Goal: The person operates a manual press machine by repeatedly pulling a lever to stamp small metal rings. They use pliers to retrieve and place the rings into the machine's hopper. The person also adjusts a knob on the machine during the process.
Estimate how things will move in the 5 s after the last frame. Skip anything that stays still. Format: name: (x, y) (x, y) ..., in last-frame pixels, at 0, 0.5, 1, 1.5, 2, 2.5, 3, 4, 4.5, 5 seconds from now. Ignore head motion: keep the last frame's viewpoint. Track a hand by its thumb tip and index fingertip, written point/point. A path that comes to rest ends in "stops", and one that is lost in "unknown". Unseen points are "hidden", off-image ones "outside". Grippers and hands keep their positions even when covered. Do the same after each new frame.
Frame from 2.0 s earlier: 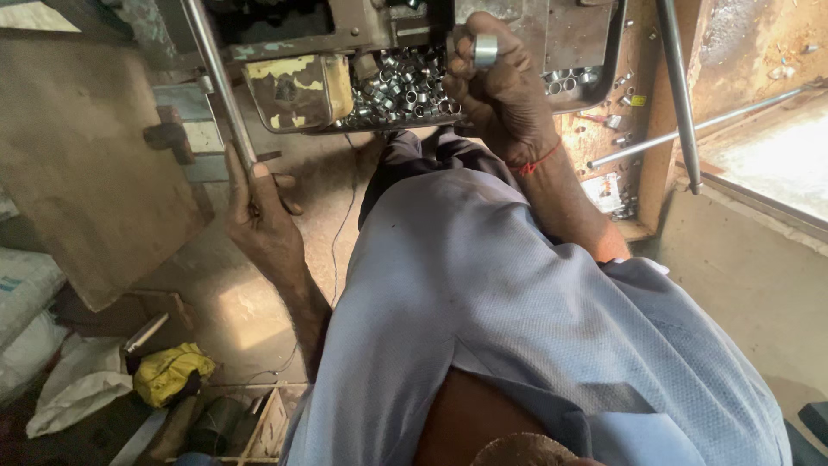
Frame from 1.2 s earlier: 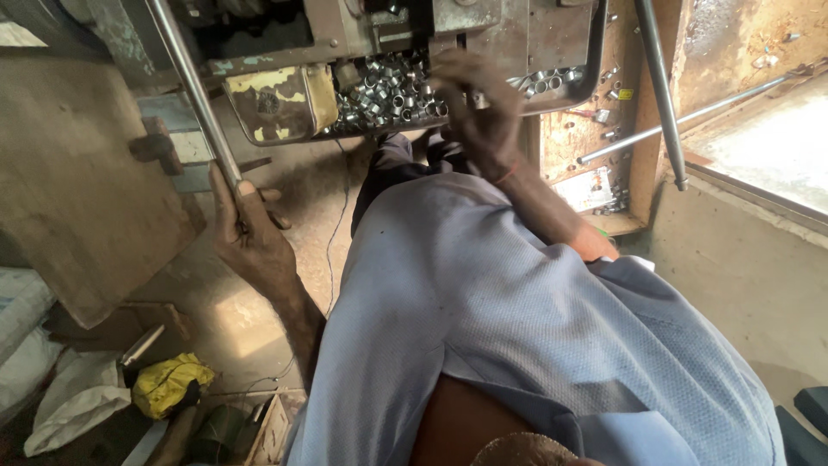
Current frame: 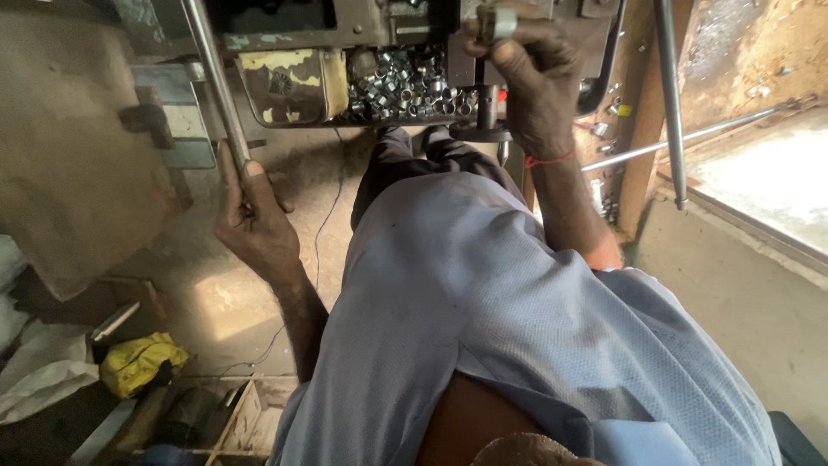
small shiny metal ring: (502, 23) (457, 68) (483, 47) (505, 41) (485, 59) (484, 57) (493, 65) (429, 138) (412, 145) (395, 151)
long steel lever with knob: (217, 83) (216, 94) (221, 92) (230, 107) (240, 117) (240, 119) (236, 121) (229, 122) (268, 130) (268, 130)
left hand: (254, 165)/(220, 140) (253, 167)/(220, 143) (259, 165)/(225, 140) (259, 167)/(230, 148) (263, 169)/(232, 147) (264, 168)/(232, 146) (260, 168)/(231, 147) (260, 173)/(230, 155) (434, 159)/(437, 136) (400, 166)/(391, 145)
right hand: (500, 50)/(498, 37) (454, 89)/(480, 41) (500, 87)/(478, 33) (508, 74)/(509, 21) (481, 86)/(502, 52) (501, 67)/(492, 52) (524, 60)/(498, 77) (438, 142)/(437, 141) (434, 155)/(432, 152) (566, 95)/(561, 102)

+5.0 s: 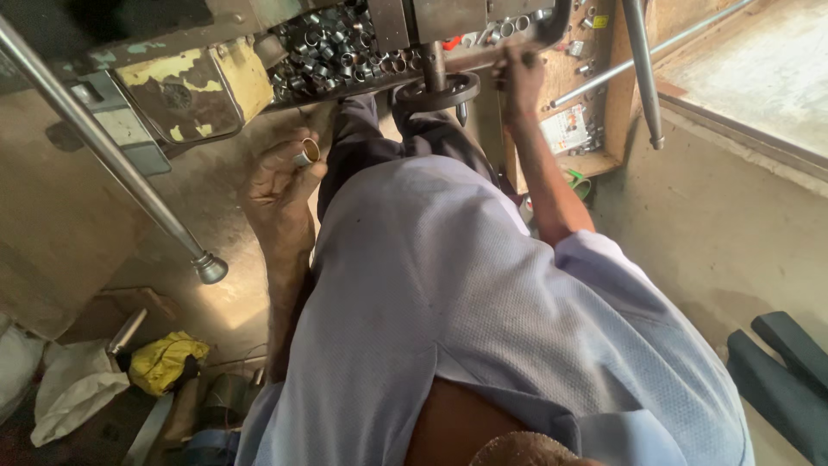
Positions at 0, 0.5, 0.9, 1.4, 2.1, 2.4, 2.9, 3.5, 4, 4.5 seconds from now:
small shiny metal ring: (308, 151) (314, 162) (337, 147) (296, 98) (298, 112) (302, 103) (305, 113) (297, 106) (306, 118) (358, 144)
orange-handled hand tool: (450, 43) (466, 50) (479, 56) (497, 64) (407, 62) (343, 129) (358, 107) (353, 101) (359, 108) (388, 144)
left hand: (318, 166)/(301, 147) (300, 152)/(310, 133) (349, 154)/(341, 135) (285, 110)/(295, 78) (299, 133)/(284, 94) (303, 127)/(284, 83) (308, 127)/(290, 96) (307, 121)/(286, 95) (315, 130)/(294, 104) (367, 160)/(354, 123)
right hand: (509, 41)/(505, 49) (460, 7)/(466, 23) outside (509, 90)/(511, 69) (450, 96)/(457, 63) (422, 130)/(424, 93) (428, 96)/(422, 80) (415, 95)/(415, 70) (420, 97)/(409, 79) (399, 154)/(388, 117)

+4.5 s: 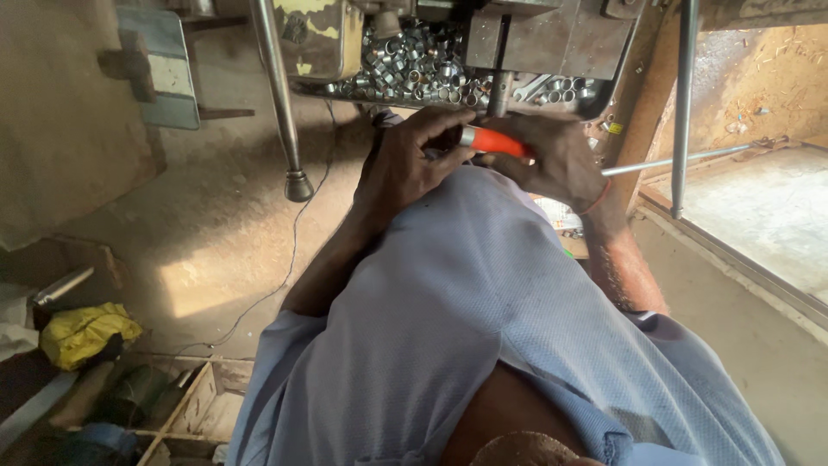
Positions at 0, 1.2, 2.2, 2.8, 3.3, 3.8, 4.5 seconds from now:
small shiny metal ring: (467, 136) (465, 162) (455, 126) (463, 129) (458, 134) (448, 139) hidden
orange-handled hand tool: (498, 144) (481, 168) (487, 140) (490, 145) (487, 146) (496, 152) (542, 115)
left hand: (470, 154)/(471, 116) (468, 178)/(469, 155) (464, 145)/(460, 77) (454, 135)/(471, 110) (441, 131)/(469, 118) (446, 151)/(451, 126) (427, 111)/(397, 76)
right hand: (489, 161)/(490, 124) (476, 182)/(472, 147) (479, 150)/(489, 121) (482, 157)/(486, 118) (482, 155)/(482, 128) (498, 166)/(498, 143) (553, 130)/(559, 121)

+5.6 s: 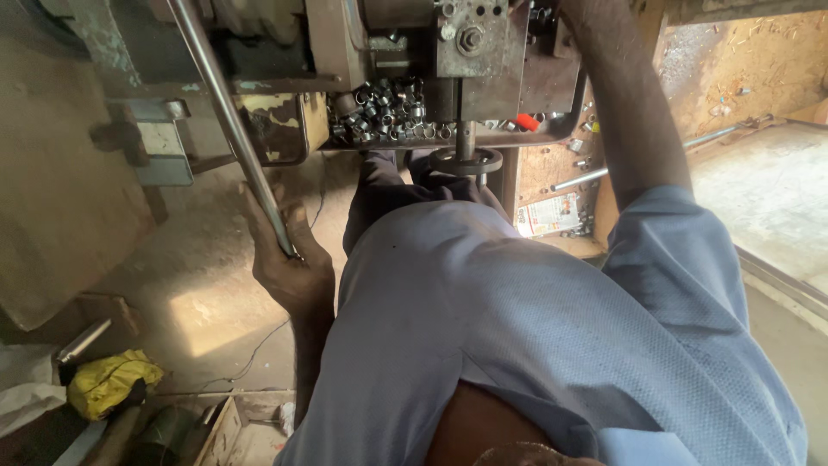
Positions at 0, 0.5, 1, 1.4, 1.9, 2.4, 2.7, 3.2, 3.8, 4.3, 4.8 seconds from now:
long steel lever with knob: (234, 129) (236, 128) (244, 138) (196, 169) (170, 171) (179, 155) (185, 151) (174, 123) (128, 118) (67, 129) (10, 97)
metal handwheel with crank handle: (466, 160) (466, 160) (466, 160) (466, 160) (466, 160) (466, 160) (466, 160) (466, 160) (442, 166) (438, 160) (422, 150)
left hand: (293, 210)/(241, 183) (292, 205)/(244, 180) (293, 204)/(245, 183) (229, 216)/(183, 196) (200, 232)/(151, 196) (217, 255)/(166, 205) (225, 265)/(167, 205) (226, 257)/(149, 186) (85, 248)/(87, 217) outside outside

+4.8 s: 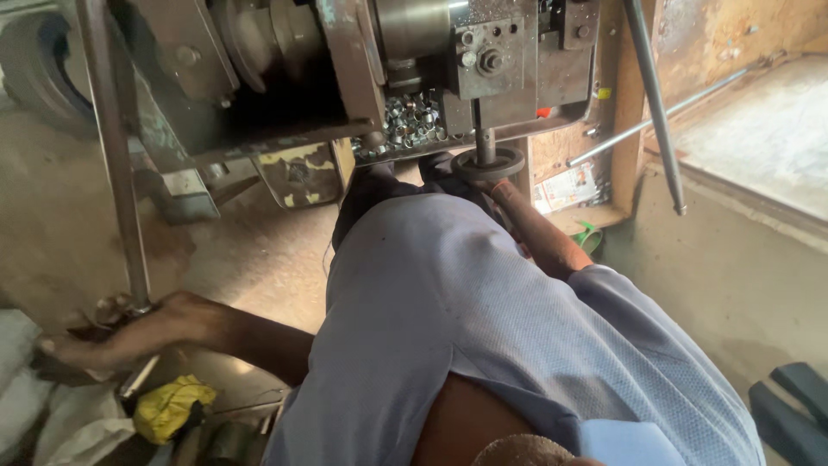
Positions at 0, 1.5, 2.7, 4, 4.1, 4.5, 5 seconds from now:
long steel lever with knob: (115, 155) (71, 109) (76, 120) (86, 127) (94, 129) (97, 128) (82, 128)
left hand: (55, 346)/(82, 322) outside/(15, 295) outside/(8, 297) (7, 317)/(10, 291) (19, 321)/(19, 292) (18, 326)/(36, 304) outside
right hand: (446, 168)/(449, 159) (495, 178)/(490, 171) (539, 160)/(504, 184) (473, 180)/(475, 177) (491, 181)/(494, 179) (441, 177)/(446, 176) (465, 173)/(465, 166)

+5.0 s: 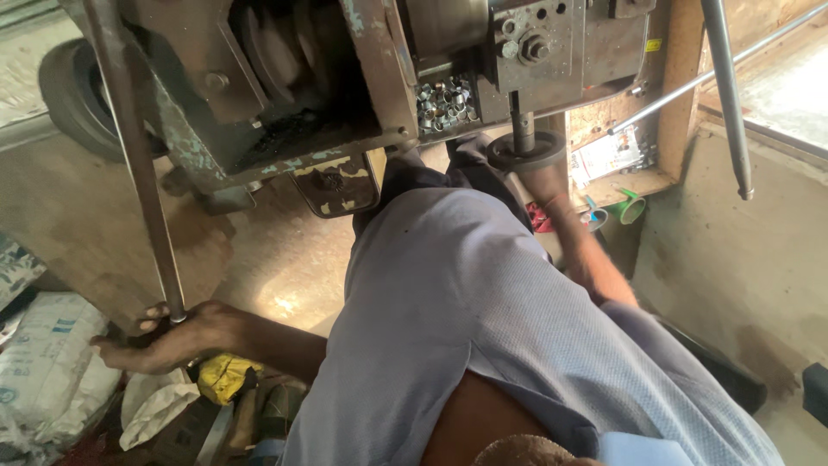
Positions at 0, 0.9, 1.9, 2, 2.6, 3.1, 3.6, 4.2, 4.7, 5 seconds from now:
long steel lever with knob: (140, 160) (131, 164) (227, 177) (224, 178) (132, 247) (111, 213) (115, 178) (122, 184) (117, 185) (110, 184)
metal handwheel with crank handle: (525, 150) (523, 144) (560, 170) (553, 161) (486, 137) (495, 147) (506, 161) stops
left hand: (105, 356)/(98, 332) (104, 358)/(102, 332) (135, 283)/(159, 270) (139, 291)/(155, 272) (128, 418)/(102, 418) (101, 405)/(104, 370) (74, 368)/(78, 336) (111, 359)/(80, 351) (74, 368)/(68, 338) (77, 373)/(74, 340)
right hand: (510, 155)/(509, 147) (587, 129)/(553, 163) (532, 179)/(534, 163) (540, 173)/(537, 159) (469, 154)/(466, 143) (552, 126)/(515, 147) (490, 174)/(487, 176) (488, 165)/(487, 161) (513, 172)/(508, 165) (499, 171)/(496, 166)

